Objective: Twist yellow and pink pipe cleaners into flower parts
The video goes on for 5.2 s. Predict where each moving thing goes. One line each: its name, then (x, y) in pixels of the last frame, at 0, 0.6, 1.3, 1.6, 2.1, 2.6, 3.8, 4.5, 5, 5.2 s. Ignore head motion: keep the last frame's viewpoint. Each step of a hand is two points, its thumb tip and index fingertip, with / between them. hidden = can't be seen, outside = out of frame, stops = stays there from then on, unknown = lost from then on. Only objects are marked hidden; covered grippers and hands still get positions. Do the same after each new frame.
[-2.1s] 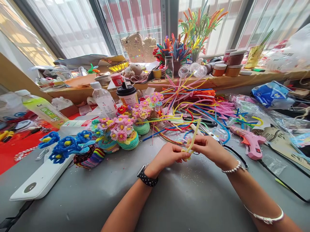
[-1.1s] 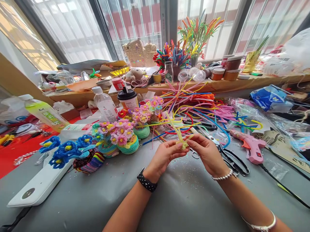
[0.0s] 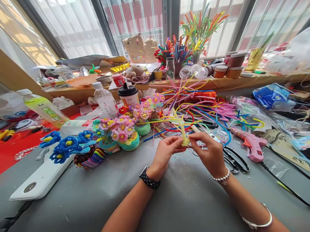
left hand: (184, 139)/(186, 139) (184, 139)/(186, 140) (183, 139)/(184, 141) (186, 142)/(184, 143) (184, 142)/(185, 143) (183, 141)/(184, 142) (184, 147)/(189, 147) (187, 141)/(185, 144) stops
right hand: (191, 141)/(188, 140) (191, 143)/(187, 144) (188, 142)/(187, 142) (187, 141)/(187, 144) (189, 139)/(186, 143) (192, 144)/(185, 142) (188, 147)/(191, 149) (194, 145)/(188, 140) (191, 146)/(184, 144) (190, 146)/(185, 145)

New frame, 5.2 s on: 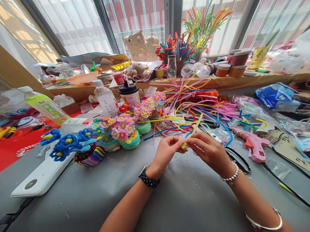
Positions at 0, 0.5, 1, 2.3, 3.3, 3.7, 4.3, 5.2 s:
pale yellow pipe cleaner: (185, 146) (189, 139) (189, 143) (182, 138) (180, 135) (185, 137) (188, 141) (185, 142)
left hand: (187, 140)/(185, 143) (184, 145)/(187, 144) (189, 143)/(187, 145) (188, 142)/(186, 141) (183, 138)/(180, 139) (186, 140)/(184, 142) (188, 141)/(185, 141) (185, 137)/(186, 140)
right hand: (191, 145)/(186, 144) (188, 143)/(187, 145) (192, 142)/(191, 145) (190, 140)/(187, 139) (196, 134)/(193, 134) (193, 137)/(191, 136) (193, 136)/(197, 137) (192, 142)/(187, 141)

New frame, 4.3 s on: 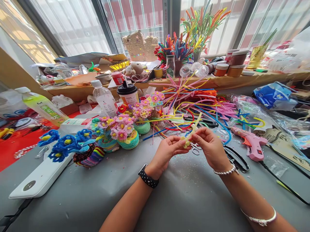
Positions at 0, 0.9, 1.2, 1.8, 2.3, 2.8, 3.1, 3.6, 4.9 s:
left hand: (187, 141)/(184, 141) (183, 137)/(185, 140) (184, 139)/(184, 140) (185, 140)/(185, 141) (184, 140)/(183, 141) (184, 139)/(183, 140) (186, 141)/(185, 142) (185, 146)/(191, 143) (184, 141)/(184, 142)
right hand: (192, 135)/(196, 136) (190, 142)/(185, 140) (191, 143)/(185, 140) (189, 139)/(189, 142) (190, 137)/(187, 143) (192, 142)/(185, 140) (191, 141)/(187, 142) (187, 142)/(191, 148) (190, 143)/(186, 144)

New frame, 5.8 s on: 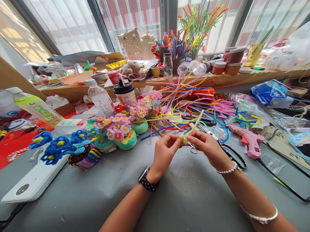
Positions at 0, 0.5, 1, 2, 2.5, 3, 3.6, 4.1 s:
left hand: (184, 139)/(183, 140) (182, 138)/(181, 138) (183, 138)/(182, 139) (184, 141)/(182, 143) (185, 142)/(185, 144) (187, 145)/(185, 148) (184, 139)/(186, 146) (187, 142)/(187, 147)

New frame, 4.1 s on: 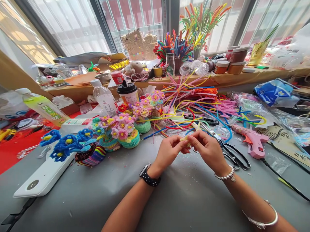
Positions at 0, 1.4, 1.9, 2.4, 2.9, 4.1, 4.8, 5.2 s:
left hand: (190, 141)/(189, 146) (187, 143)/(179, 128) (186, 141)/(178, 130) (186, 141)/(178, 129) (184, 138)/(173, 129) (187, 141)/(177, 131) (185, 139)/(176, 130) (188, 141)/(183, 134)
right hand: (189, 138)/(190, 143) (191, 143)/(189, 145) (191, 143)/(189, 144) (190, 144)/(189, 146) (187, 141)/(187, 143) (187, 139)/(188, 144) (189, 136)/(189, 141) (191, 135)/(190, 137)

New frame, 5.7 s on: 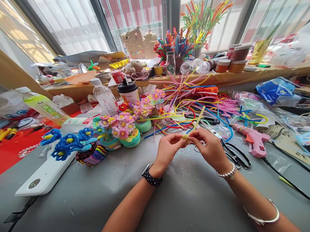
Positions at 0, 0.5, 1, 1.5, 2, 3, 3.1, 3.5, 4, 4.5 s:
left hand: (189, 140)/(188, 138) (187, 139)/(187, 136) (183, 134)/(183, 133) (186, 136)/(187, 143) (179, 131)/(179, 134) (185, 135)/(185, 147) (185, 134)/(184, 148) (184, 136)/(183, 147) stops
right hand: (191, 138)/(188, 139) (194, 134)/(191, 134) (189, 138)/(187, 142) (188, 137)/(189, 144) (192, 138)/(192, 136) (190, 143)/(185, 143) (189, 143)/(185, 143) (188, 142)/(186, 145) (186, 141)/(188, 146) (187, 139)/(188, 143)

